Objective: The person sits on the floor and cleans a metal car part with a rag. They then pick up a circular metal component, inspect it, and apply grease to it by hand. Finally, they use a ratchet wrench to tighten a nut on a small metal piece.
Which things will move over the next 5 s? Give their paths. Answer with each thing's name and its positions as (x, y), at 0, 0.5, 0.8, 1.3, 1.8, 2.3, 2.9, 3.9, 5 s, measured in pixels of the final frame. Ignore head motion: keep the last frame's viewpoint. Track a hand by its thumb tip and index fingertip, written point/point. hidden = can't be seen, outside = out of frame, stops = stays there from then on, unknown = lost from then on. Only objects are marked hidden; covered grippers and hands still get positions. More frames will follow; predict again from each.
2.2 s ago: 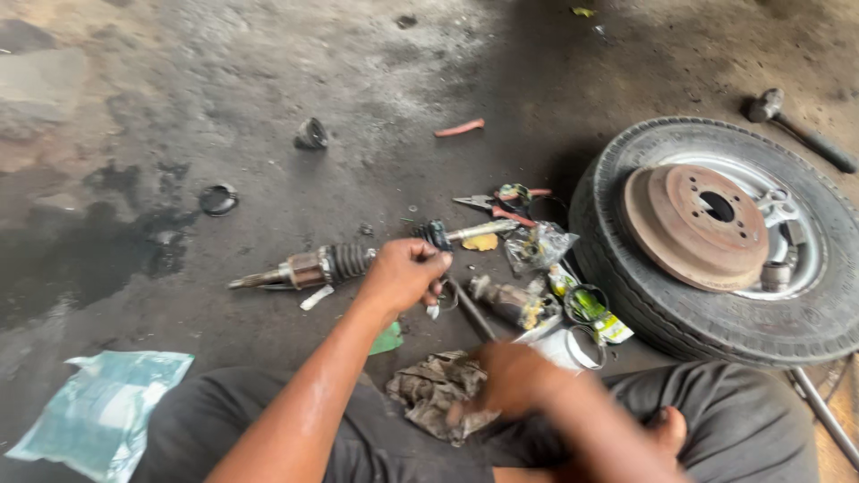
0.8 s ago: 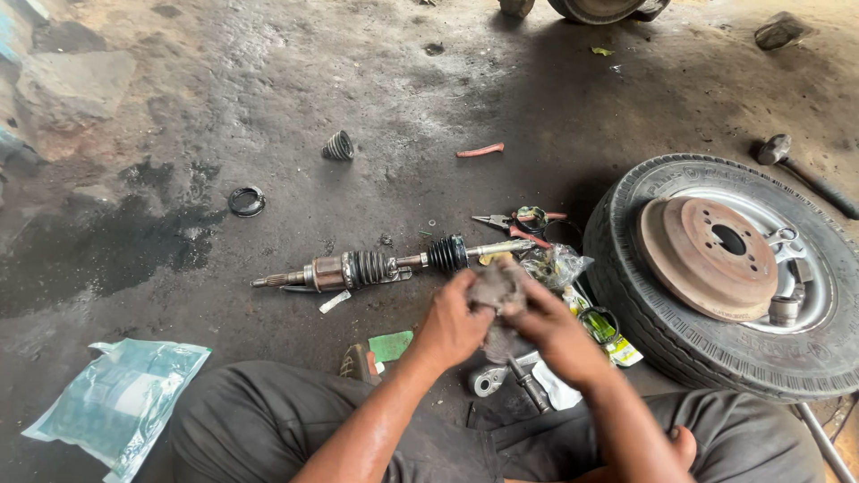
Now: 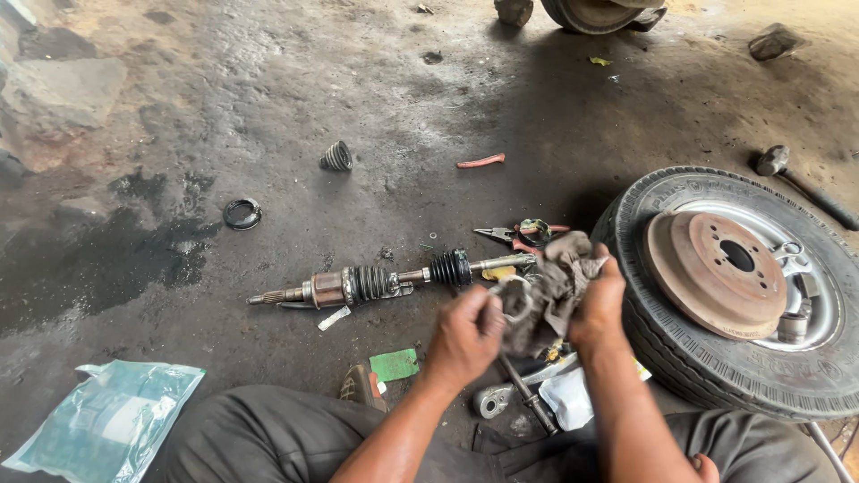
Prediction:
dirty grey rag: (553, 293) (540, 309) (502, 287) (528, 313) (510, 309) (500, 322) (504, 324) (494, 346) (477, 338)
thin wavy silver ring: (511, 298) (531, 308) (515, 300) (491, 287) (487, 291) (482, 295) hidden (469, 279) (459, 282)
left hand: (498, 303)/(491, 320) (522, 308)/(518, 323) (484, 275)/(481, 288) (478, 271)/(490, 289) (500, 291)/(501, 296) (477, 265)/(483, 276) (481, 274)/(486, 282) (457, 263)/(465, 277) (446, 268)/(460, 281)
right hand: (585, 241)/(550, 240) (554, 250)/(542, 255) (518, 282)/(507, 262) (557, 259)/(528, 266) (516, 271)/(510, 294) (503, 289)/(489, 281) (499, 277)/(489, 276) (478, 302)/(473, 299) (470, 300)/(459, 314)

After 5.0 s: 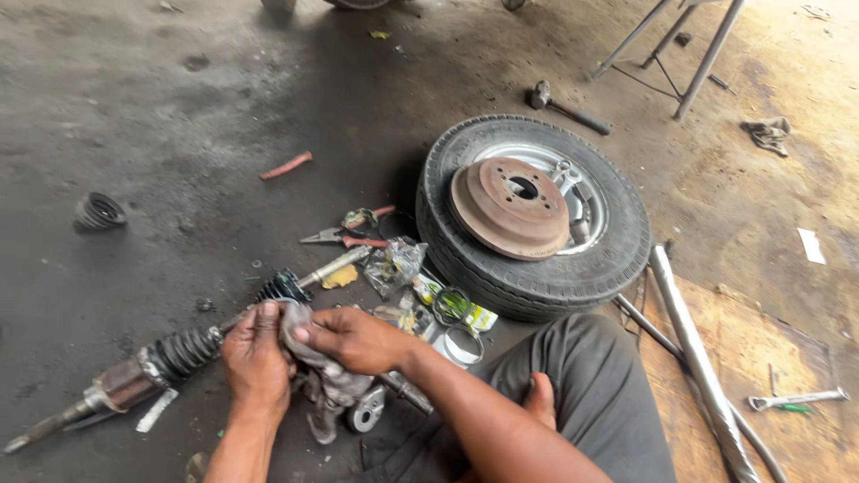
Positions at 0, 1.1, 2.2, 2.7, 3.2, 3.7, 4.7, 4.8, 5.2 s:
dirty grey rag: (322, 369) (324, 336) (305, 352) (278, 366) (308, 368) (312, 384) (319, 362) (321, 368) (322, 378)
thin wavy silver ring: (289, 315) hidden (333, 295) (327, 299) (322, 303) hidden hidden hidden hidden
left hand: (267, 307)/(290, 314) (329, 321)/(305, 302) (297, 308)/(314, 301) (248, 296)/(282, 315) (315, 309)/(314, 316) (317, 307)/(332, 305) (337, 314)/(339, 319) (336, 312)/(343, 319) (360, 321)/(363, 334)
right hand: (300, 334)/(296, 352) (362, 269)/(348, 278) (342, 282)/(335, 281) (321, 339)/(317, 316) (333, 311)/(329, 298) (327, 305)/(326, 302) (342, 300)/(344, 302) (345, 297)/(348, 303) (362, 288)/(358, 295)

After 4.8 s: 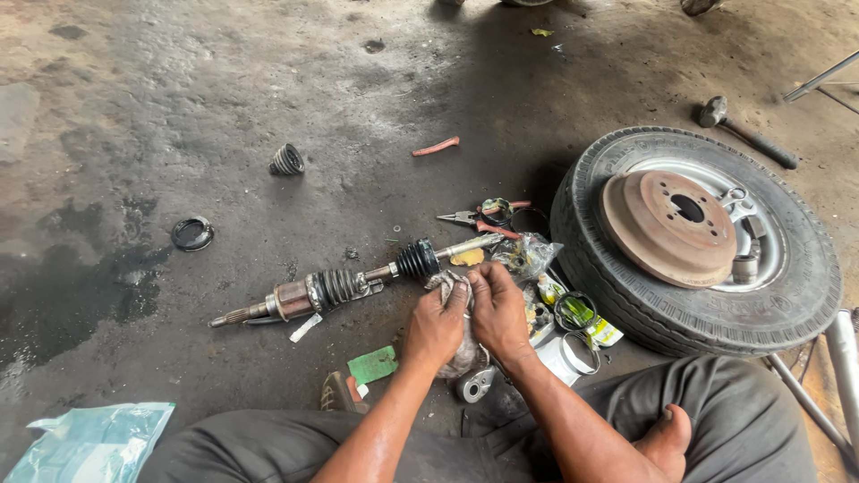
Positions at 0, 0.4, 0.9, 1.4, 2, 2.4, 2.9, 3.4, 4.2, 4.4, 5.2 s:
dirty grey rag: (459, 329) (459, 340) (440, 366) (397, 376) stops
thin wavy silver ring: hidden hidden (481, 268) (443, 288) (444, 292) (446, 287) (476, 288) (475, 283) (489, 283) (485, 283) (479, 281)
thick dark metal ring: (576, 311) (576, 311) (576, 311) (576, 311) (576, 311) (570, 313) (507, 265) (480, 280) (492, 281) (487, 283) (478, 281)
left hand: (462, 286)/(463, 295) (485, 299)/(481, 313) (459, 359)/(425, 337) (443, 299)/(430, 298) (449, 306)/(455, 291) (432, 273)/(432, 275) (462, 285)/(462, 288) (466, 286)/(454, 290) (483, 293)/(476, 264) (480, 291)/(473, 266) (471, 283)/(462, 270)
right hand: (472, 274)/(472, 280) (487, 269)/(481, 275) (473, 259)/(473, 266) (454, 284)/(453, 282) (450, 284)/(445, 284) (573, 304)/(575, 284) (520, 276)/(520, 255) (491, 289)/(493, 263) (497, 270)/(502, 250) (495, 275)/(502, 260) (498, 266)/(494, 260)

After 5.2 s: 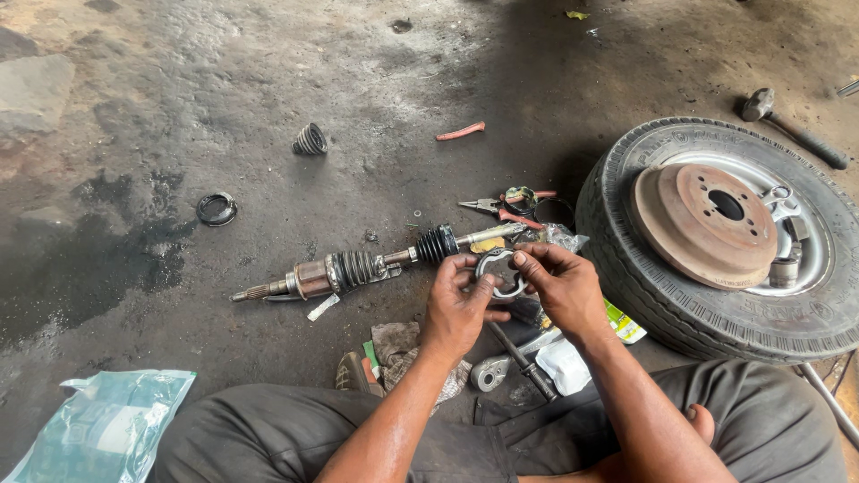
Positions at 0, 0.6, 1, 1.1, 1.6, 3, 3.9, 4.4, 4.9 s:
thin wavy silver ring: (499, 274) (490, 266) (488, 271) (488, 271) (481, 276) (486, 271) hidden hidden hidden
thick dark metal ring: (499, 274) (489, 266) (487, 270) (487, 270) (480, 275) (485, 270) (491, 279) (491, 274) (498, 274)
left hand: (491, 275)/(482, 261) (479, 265)/(476, 253) (480, 273)/(482, 253) (481, 274)/(483, 253) (481, 275)/(474, 264) (473, 267)/(471, 252) (483, 282)/(484, 266) (479, 268)/(480, 256) (487, 271)/(490, 274)
right hand: (519, 259)/(515, 253) (510, 275)/(503, 265) (503, 276)/(506, 266) (504, 276)/(508, 267) (500, 273)/(502, 269) (496, 267)/(497, 267) (502, 276)/(507, 270) (491, 272)/(497, 255) (500, 268)/(498, 268)

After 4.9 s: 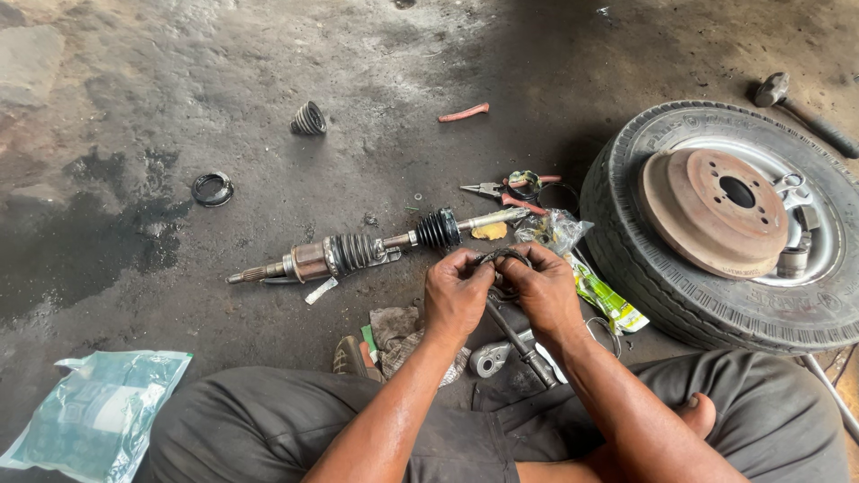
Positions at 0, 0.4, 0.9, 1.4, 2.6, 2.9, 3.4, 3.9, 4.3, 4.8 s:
thin wavy silver ring: hidden (459, 258) (462, 269) (466, 266) (468, 285) (452, 273) hidden hidden hidden (427, 265)
thick dark metal ring: (501, 270) (459, 258) (462, 269) (466, 266) (468, 285) (452, 271) (472, 280) (477, 283) (476, 283) (427, 265)
left hand: (489, 265)/(493, 269) (458, 242)/(461, 225) (466, 251)/(474, 230) (467, 249)/(475, 230) (433, 223)/(485, 263) (410, 227)/(466, 247) (456, 239)/(485, 261) (459, 234)/(490, 265) (459, 232)/(491, 265) (379, 215)/(437, 239)
right hand: (503, 262)/(500, 262) (470, 304)/(491, 247) (467, 308)/(491, 253) (477, 299)/(489, 266) (483, 306)/(472, 300) (512, 298)/(506, 298) (467, 309)/(465, 296) (465, 318)/(468, 304) (471, 309)/(478, 307) (495, 300)/(490, 284)

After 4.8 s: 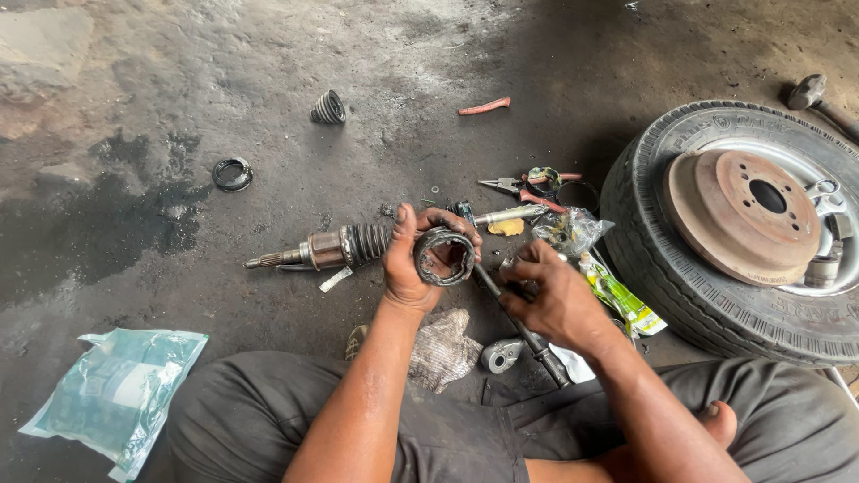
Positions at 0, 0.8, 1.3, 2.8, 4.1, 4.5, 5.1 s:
thin wavy silver ring: (444, 256) (451, 251) hidden (469, 259) hidden hidden (449, 248)
thick dark metal ring: (444, 256) (451, 251) (490, 263) (469, 259) (485, 269) (490, 271) (449, 248)
left hand: (398, 204)/(455, 230) (411, 206)/(455, 222) (469, 226)/(497, 246) (423, 205)/(476, 230) (449, 221)/(492, 246) (465, 227)/(489, 252) (404, 205)/(448, 223)
right hand: (510, 294)/(506, 278) (496, 288)/(496, 265) (486, 282)/(481, 278) (493, 283)/(489, 255) (494, 266)/(498, 249) (497, 267)/(505, 259) (503, 272)/(502, 263)

